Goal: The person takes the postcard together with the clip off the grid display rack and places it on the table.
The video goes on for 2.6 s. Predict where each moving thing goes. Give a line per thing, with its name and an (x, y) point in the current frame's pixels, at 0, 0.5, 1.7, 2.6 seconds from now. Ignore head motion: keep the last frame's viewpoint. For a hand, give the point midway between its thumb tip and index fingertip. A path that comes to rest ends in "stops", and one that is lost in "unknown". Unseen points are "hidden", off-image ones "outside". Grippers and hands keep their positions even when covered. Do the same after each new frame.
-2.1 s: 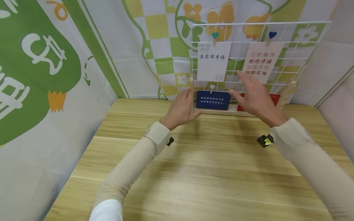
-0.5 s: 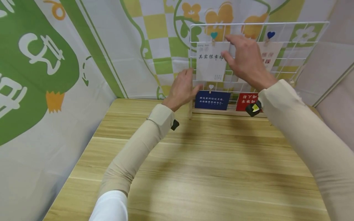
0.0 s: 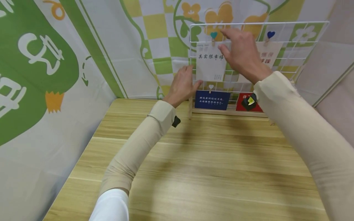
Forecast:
left hand: (193, 74) (195, 73) (192, 67) (192, 67)
right hand: (213, 39) (211, 36) (208, 35) (207, 36)

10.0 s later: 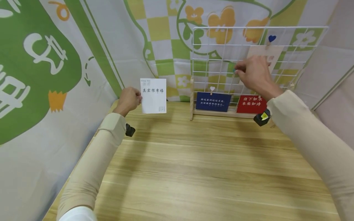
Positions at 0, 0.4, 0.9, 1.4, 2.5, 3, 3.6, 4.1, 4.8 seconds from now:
white postcard with black writing: (153, 96) (150, 100) (146, 103) (143, 106) (138, 113) (138, 115) (136, 117) (135, 119) (132, 122)
teal heart clip: (236, 73) (239, 78) (242, 85) (244, 91) (244, 102) (245, 108) (248, 118) (250, 121) (253, 129)
left hand: (138, 99) (134, 103) (131, 105) (127, 110) (124, 115) (123, 117) (122, 119) (120, 120) (118, 124)
right hand: (229, 71) (231, 76) (235, 83) (236, 88) (239, 99) (238, 105) (241, 115) (243, 119) (247, 126)

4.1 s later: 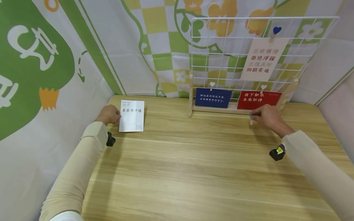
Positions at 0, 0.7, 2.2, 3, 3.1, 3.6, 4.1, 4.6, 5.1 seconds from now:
white postcard with black writing: (132, 116) (129, 118) (133, 118) (133, 119) (134, 119) (135, 119) (135, 124) stops
teal heart clip: (251, 118) (254, 127) (256, 131) stops
left hand: (117, 118) (114, 121) (117, 119) (117, 120) (117, 120) (116, 120) (115, 117) (126, 110) (138, 104)
right hand: (244, 116) (247, 123) (248, 128) (249, 129) (249, 129) (248, 129) (250, 129) (255, 123) (262, 114)

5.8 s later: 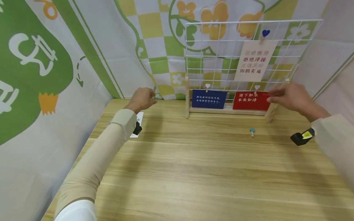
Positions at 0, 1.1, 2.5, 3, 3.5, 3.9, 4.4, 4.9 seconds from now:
left hand: (152, 99) (174, 87) (204, 82) (213, 79) (218, 78) (225, 77) (228, 75) (230, 70)
right hand: (261, 97) (270, 67) (266, 41) (265, 36) (264, 34) (263, 32) (261, 32) (260, 31)

